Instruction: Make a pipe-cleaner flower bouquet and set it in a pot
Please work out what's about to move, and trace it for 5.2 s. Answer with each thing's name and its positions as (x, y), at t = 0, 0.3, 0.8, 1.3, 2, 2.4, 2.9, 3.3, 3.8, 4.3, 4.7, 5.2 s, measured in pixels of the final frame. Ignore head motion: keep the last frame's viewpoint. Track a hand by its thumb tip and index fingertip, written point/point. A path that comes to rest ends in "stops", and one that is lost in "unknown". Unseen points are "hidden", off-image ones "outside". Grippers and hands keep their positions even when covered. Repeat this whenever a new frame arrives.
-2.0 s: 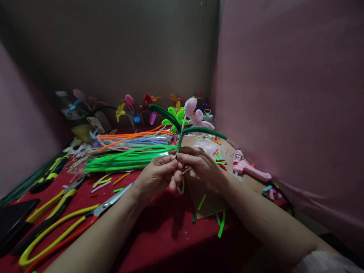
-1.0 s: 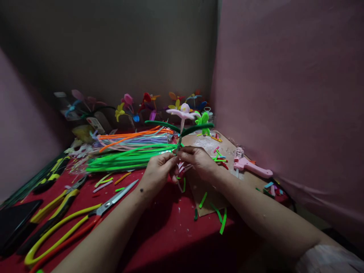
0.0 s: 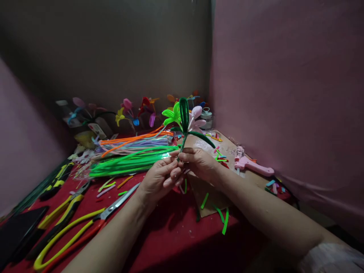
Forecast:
pink and green pipe-cleaner bouquet: (185, 127) (189, 127) (178, 138) (160, 135) (166, 138) (161, 142) (158, 138) (163, 138) (165, 148) (172, 143) (185, 133) (190, 140)
small roll of tape: hidden hidden hidden hidden hidden hidden (173, 175) (170, 179) (177, 180) (181, 184) (188, 181) (195, 178)
left hand: (180, 160)/(183, 165) (181, 157)/(177, 158) (180, 159)/(176, 165) (174, 155)/(170, 164) (176, 161)/(169, 165) (179, 162)/(175, 161) (176, 160)/(173, 156) (175, 161)/(167, 164) (174, 168)/(176, 166) (178, 164)/(176, 169) (186, 157)/(184, 156) (190, 159)/(191, 159)
right hand: (180, 156)/(173, 156) (178, 155)/(183, 161) (170, 173)/(171, 178) (172, 169)/(170, 178) (168, 171)/(169, 183) unknown

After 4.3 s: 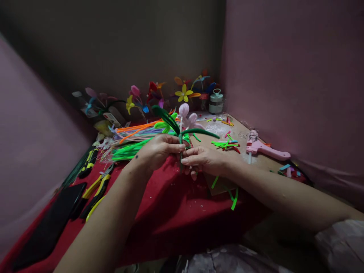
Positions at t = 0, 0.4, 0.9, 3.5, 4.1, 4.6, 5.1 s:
pink and green pipe-cleaner bouquet: (181, 128) (194, 118) (199, 124) (206, 128) (208, 127) (207, 126) (210, 126)
red and yellow handled scissors: (96, 207) (96, 207) (96, 207) (195, 191) (196, 182) (176, 185) (158, 187)
small roll of tape: (192, 166) (198, 164) (205, 161) (209, 154) (209, 154) (210, 152) (211, 152)
left hand: (188, 149)/(186, 153) (196, 141)/(194, 141) (200, 143)/(201, 143) (192, 205)/(194, 213) (200, 192)/(193, 198) unknown
right hand: (181, 164)/(183, 166) (184, 158)/(185, 158) (192, 159)/(198, 164) (201, 136)/(200, 147) (201, 135)/(200, 147) (199, 142)/(199, 147) (199, 143)/(201, 147)

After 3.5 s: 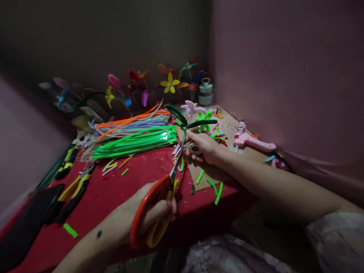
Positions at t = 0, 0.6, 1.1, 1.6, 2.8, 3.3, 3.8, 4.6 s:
pink and green pipe-cleaner bouquet: (191, 121) (192, 121) (192, 119) (195, 119) (198, 114) (200, 117) (201, 121) (203, 124)
red and yellow handled scissors: (166, 193) (169, 183) (147, 187) (127, 190) (120, 191) stops
small roll of tape: (195, 149) (194, 149) (196, 147) (196, 147) (201, 145) (198, 145) (192, 148) (192, 151)
left hand: (172, 204)/(174, 212) (180, 190)/(175, 196) unknown
right hand: (186, 130)/(185, 142) (185, 129)/(185, 142) (183, 137)/(184, 142) (183, 138)/(186, 142) (197, 118)/(183, 137) (193, 126)/(184, 132) (189, 136)/(183, 135) (189, 137)/(183, 135)

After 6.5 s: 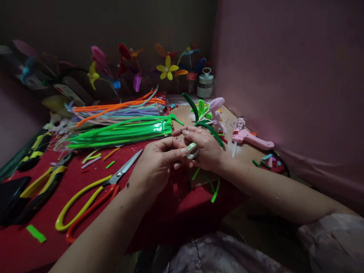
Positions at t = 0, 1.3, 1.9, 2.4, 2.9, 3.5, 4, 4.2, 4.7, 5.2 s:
pink and green pipe-cleaner bouquet: (204, 117) (204, 118) (204, 118) (205, 117) (207, 117) (205, 115) (208, 111) (220, 99) (169, 91) (151, 91)
small roll of tape: (192, 150) (192, 153) (190, 154) (189, 149) (188, 150) (166, 134) (181, 130) (188, 128) hidden hidden
left hand: (191, 151)/(187, 153) (188, 145)/(186, 155) (167, 134)/(169, 136) (189, 152)/(188, 150) (186, 150)/(185, 151) (163, 139)/(159, 140) (177, 124)/(176, 125) (184, 130)/(183, 129) (177, 119)/(174, 124) (129, 95)/(148, 122)
right hand: (182, 133)/(177, 134) (179, 136)/(172, 145) (179, 135)/(166, 137) (185, 125)/(174, 132) (185, 136)/(178, 136) (192, 150)/(185, 141) (191, 132)/(185, 126) (207, 131)/(200, 130) (180, 130)/(178, 134) (169, 118)/(165, 117)

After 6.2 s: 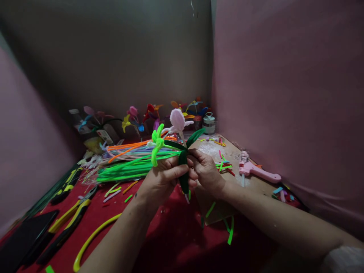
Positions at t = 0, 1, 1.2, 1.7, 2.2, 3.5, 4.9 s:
pink and green pipe-cleaner bouquet: (179, 143) (191, 137) (194, 137) (196, 136) (192, 137) (193, 139) (191, 149)
left hand: (190, 167)/(192, 165) (168, 156)/(166, 162) (168, 155)/(167, 161) (162, 147)/(165, 158) (175, 155)/(174, 156) (161, 151)/(158, 150) (191, 165)/(186, 164)

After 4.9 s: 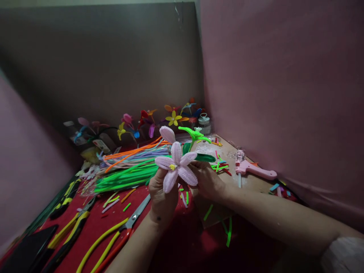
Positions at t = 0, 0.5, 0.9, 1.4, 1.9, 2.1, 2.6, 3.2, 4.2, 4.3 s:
pink and green pipe-cleaner bouquet: (183, 154) (183, 152) (180, 149) (186, 144) (187, 139) (188, 140) (189, 143) (187, 142) (182, 145) (181, 145)

